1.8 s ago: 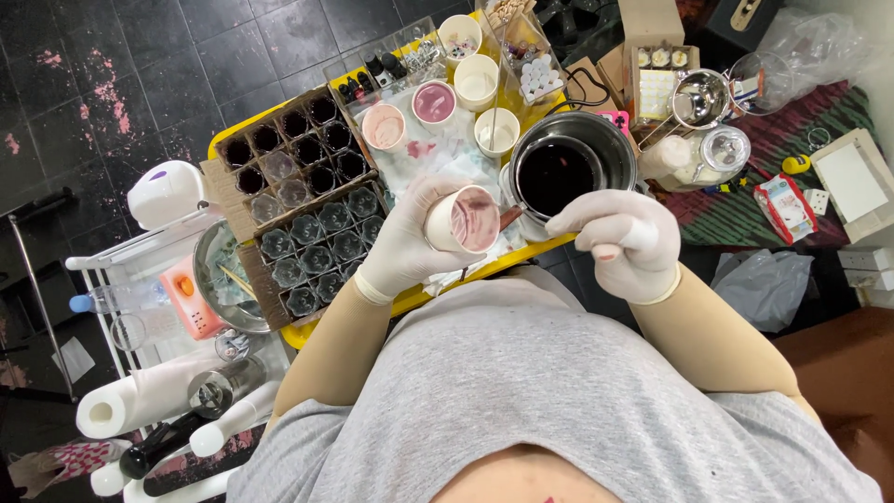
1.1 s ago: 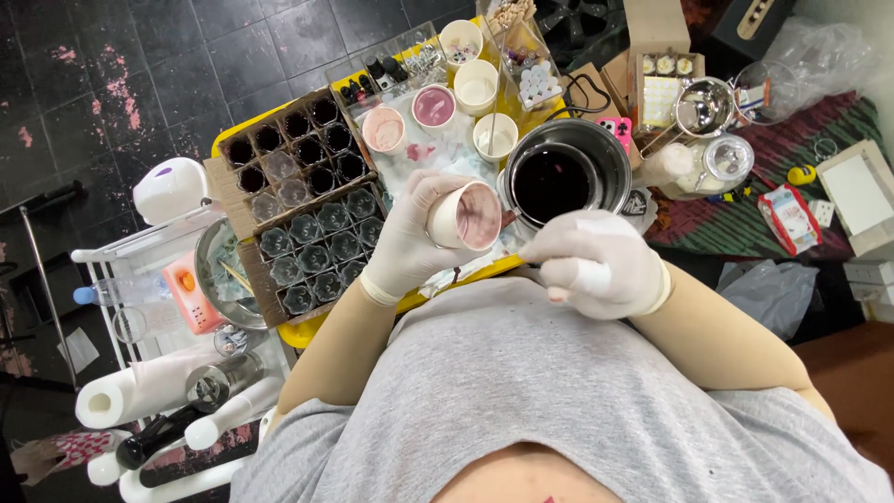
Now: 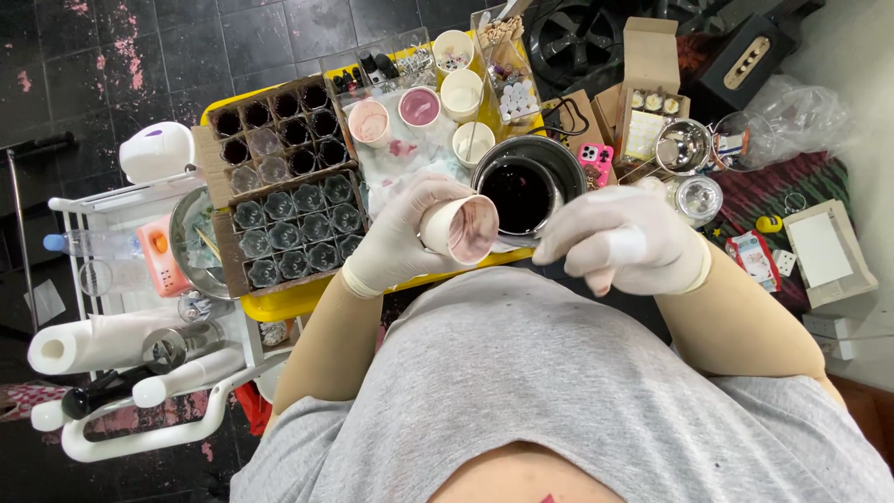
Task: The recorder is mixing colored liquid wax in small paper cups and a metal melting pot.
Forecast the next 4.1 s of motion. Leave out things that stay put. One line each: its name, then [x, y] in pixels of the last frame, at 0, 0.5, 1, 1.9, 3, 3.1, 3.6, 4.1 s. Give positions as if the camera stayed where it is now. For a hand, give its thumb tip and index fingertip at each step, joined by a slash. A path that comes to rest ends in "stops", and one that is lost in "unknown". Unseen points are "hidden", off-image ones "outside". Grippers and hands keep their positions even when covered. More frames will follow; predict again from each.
white paper cup with pale pink wax: [462, 229] [456, 228] [455, 229] [456, 232] [458, 231] [459, 230] [455, 230] [441, 218]
thin metal stirring spoon: [522, 240] [510, 237] [521, 250] [517, 227] [516, 226] [514, 228] [535, 235] [499, 225]
left hand: [473, 262]/[469, 199] [472, 256]/[465, 197] [468, 259]/[462, 197] [469, 266]/[466, 200] [468, 272]/[470, 198] [468, 271]/[470, 197] [467, 271]/[469, 198] [397, 199]/[455, 159]
right hand: [570, 285]/[577, 269] [549, 285]/[554, 268] [583, 320]/[574, 281] [589, 277]/[581, 258] [586, 271]/[580, 255] [569, 268]/[574, 253] [620, 276]/[604, 259] [562, 288]/[550, 254]

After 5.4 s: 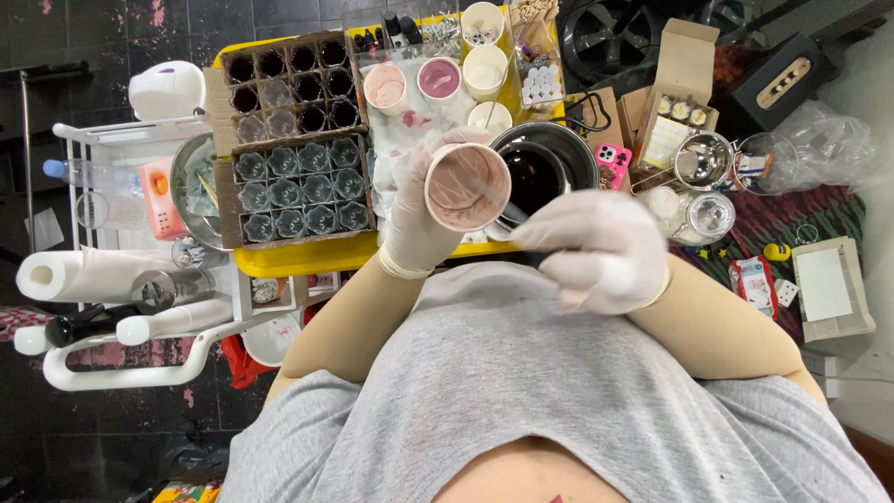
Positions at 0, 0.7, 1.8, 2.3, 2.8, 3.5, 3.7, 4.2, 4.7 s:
white paper cup with pale pink wax: [468, 187] [464, 197] [467, 198] [463, 197] stops
thin metal stirring spoon: [511, 211] [496, 214] [503, 217] [512, 240] [515, 201] [513, 209] [505, 228] [510, 206] [507, 225]
left hand: [419, 146]/[478, 139] [427, 152]/[483, 162] [437, 155]/[483, 165] [430, 156]/[474, 164] [427, 155]/[467, 159] [425, 161]/[466, 169] stops
right hand: [548, 312]/[549, 261] [537, 302]/[546, 266] [528, 296]/[542, 265] [555, 310]/[552, 276] [570, 260]/[558, 242] [576, 273]/[561, 248] [543, 304]/[546, 273] [559, 271]/[555, 250] [549, 296]/[547, 266]

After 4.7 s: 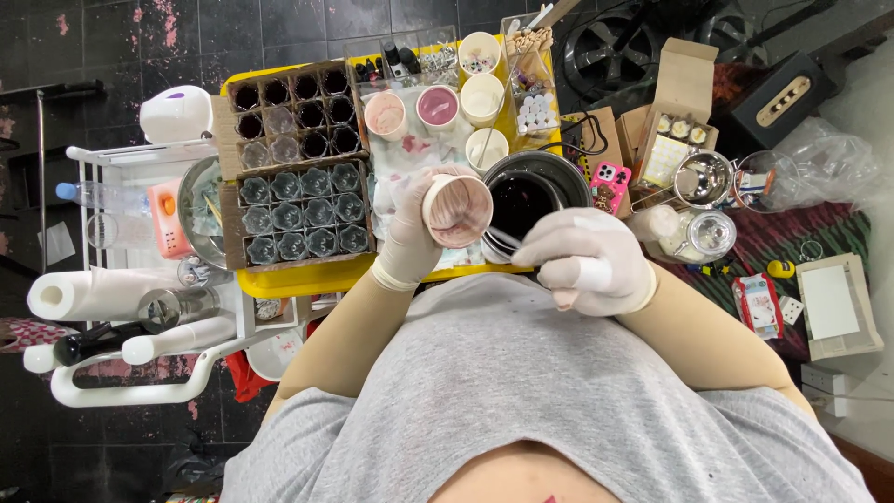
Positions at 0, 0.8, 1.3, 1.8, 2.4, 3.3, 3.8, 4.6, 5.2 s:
thin metal stirring spoon: [506, 239] [516, 243] [515, 217] [511, 244] [512, 219] [498, 229] [512, 243] [520, 222] [512, 247]
left hand: [430, 171]/[467, 181] [433, 172]/[475, 178] [433, 175]/[472, 177] [420, 175]/[459, 169] [421, 173]/[467, 175] [419, 181]/[452, 167] stops
right hand: [547, 309]/[546, 279] [550, 329]/[559, 288] [557, 300]/[551, 264] [566, 305]/[556, 277] [550, 299]/[550, 267] [506, 318]/[526, 276] [548, 326]/[551, 284] [570, 305]/[561, 266] [559, 320]/[553, 282]

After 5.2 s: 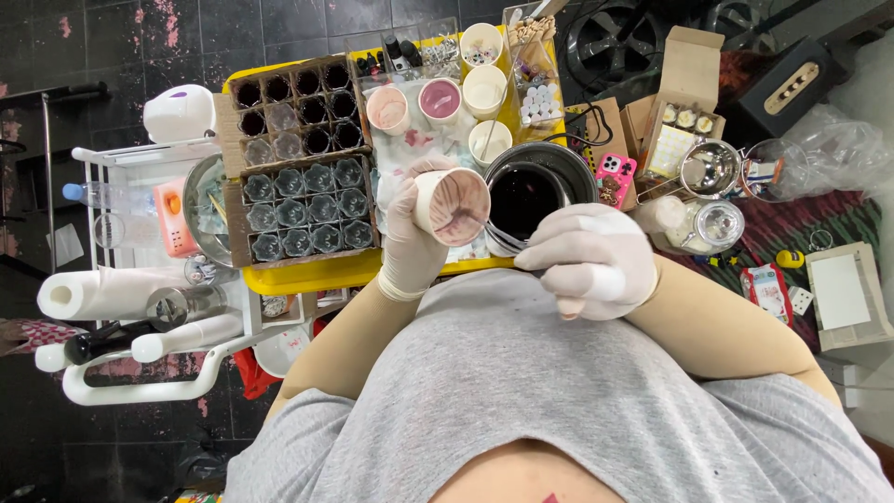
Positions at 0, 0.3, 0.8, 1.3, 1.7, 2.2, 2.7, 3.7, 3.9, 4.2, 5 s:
white paper cup with pale pink wax: [454, 207] [457, 207] [464, 221] [464, 217] [468, 221] [473, 219] stops
thin metal stirring spoon: [508, 243] [509, 234] [525, 216] [520, 209] [542, 218] [540, 238] [533, 249] [521, 248] [534, 248] [536, 257] [543, 259]
left hand: [412, 183]/[446, 167] [417, 183]/[448, 168] [434, 186]/[471, 183] [436, 181]/[473, 177] [442, 183]/[480, 181] [445, 182]/[486, 181] [457, 191]/[492, 178] [454, 187]/[486, 177] [456, 184]/[489, 175] [458, 189]/[490, 180] [455, 190]/[485, 174]
right hand: [556, 316]/[550, 278] [540, 316]/[547, 276] [582, 271]/[567, 243] [613, 208]/[580, 211] [673, 195]/[627, 197] [639, 268]/[606, 258] [600, 344]/[586, 291] [569, 338]/[566, 289] [598, 338]/[589, 290] [604, 348]/[586, 297] [613, 358]/[596, 302]

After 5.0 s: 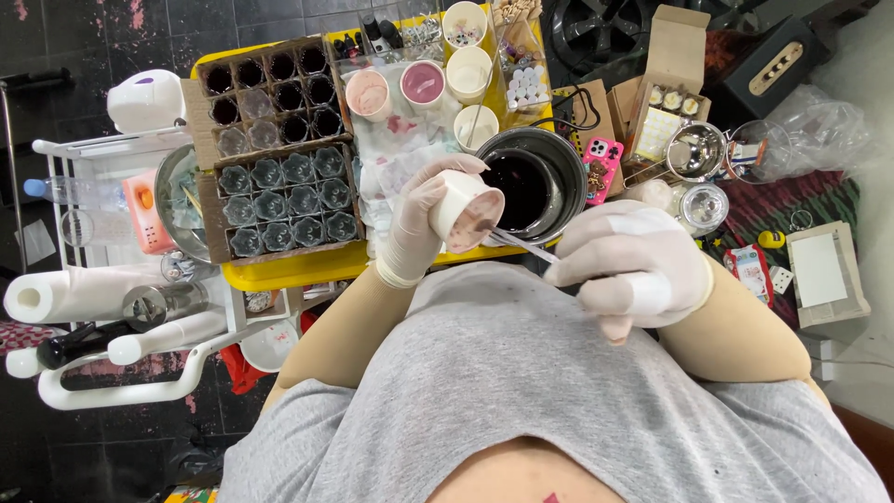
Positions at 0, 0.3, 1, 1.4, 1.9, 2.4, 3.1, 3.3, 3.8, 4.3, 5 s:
white paper cup with pale pink wax: [467, 212] [460, 211] [457, 214] stops
thin metal stirring spoon: [534, 250] [512, 254] [500, 254] [499, 255] [509, 254] [492, 232] [496, 234] [498, 259] [509, 260] [505, 240] [509, 256]
left hand: [441, 180]/[472, 164] [427, 188]/[465, 164] [419, 198]/[457, 172] [409, 202]/[447, 174] [403, 201]/[440, 174] [408, 201]/[443, 176] [404, 197]/[443, 165] [402, 198]/[443, 174] [409, 185]/[446, 176] [420, 188]/[450, 178] [412, 190]/[444, 175]
right hand: [606, 349]/[589, 293] [565, 355]/[549, 299] [548, 363]/[538, 305] [550, 360]/[537, 303] [579, 361]/[561, 301] [529, 325]/[512, 272] [541, 323]/[534, 273] [563, 362]/[544, 305] [578, 356]/[557, 302] [566, 319]/[551, 275] [571, 353]/[558, 299]

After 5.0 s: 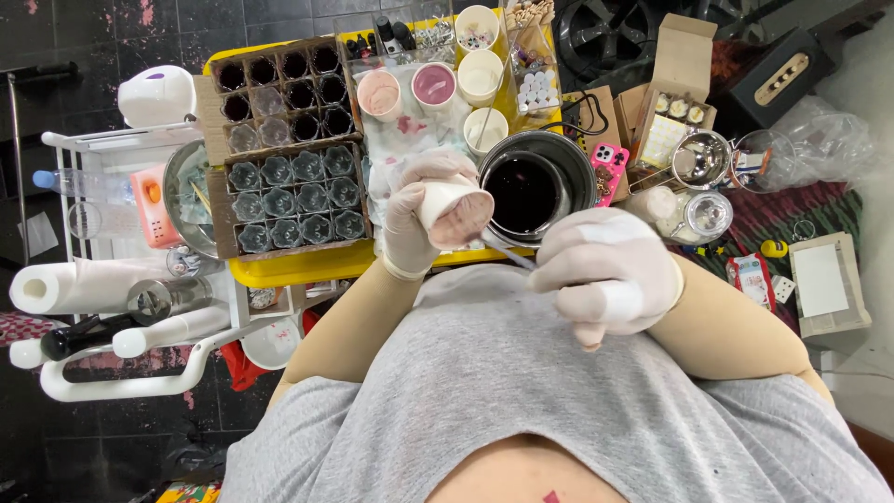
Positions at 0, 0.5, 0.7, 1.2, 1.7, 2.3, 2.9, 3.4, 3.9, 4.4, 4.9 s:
white paper cup with pale pink wax: [455, 214] [457, 215] [458, 216] [459, 217] [465, 216] [466, 216] [417, 182] [393, 159] [404, 154] [424, 173] [464, 190]
thin metal stirring spoon: [515, 257] [508, 240] [501, 257] [515, 263] [517, 242] [494, 249] [619, 174] [645, 187] [650, 199] [581, 201] [510, 227]
left hand: [419, 191]/[451, 176] [418, 189]/[450, 178] [422, 195]/[455, 183] [424, 195]/[458, 185] [428, 191]/[462, 184] [428, 193]/[466, 181] [373, 163]/[418, 129] [369, 181]/[385, 122] [416, 179]/[382, 130] [453, 175]/[417, 139] [488, 193]/[463, 157]
right hand: [576, 355]/[563, 302] [549, 327]/[545, 277] [545, 355]/[535, 302] [581, 363]/[560, 308] [567, 341]/[563, 284] [533, 344]/[527, 294] [797, 157]/[720, 180] [770, 177]/[723, 193] [768, 197]/[719, 207] [692, 243]/[646, 241] [532, 309]/[543, 271]

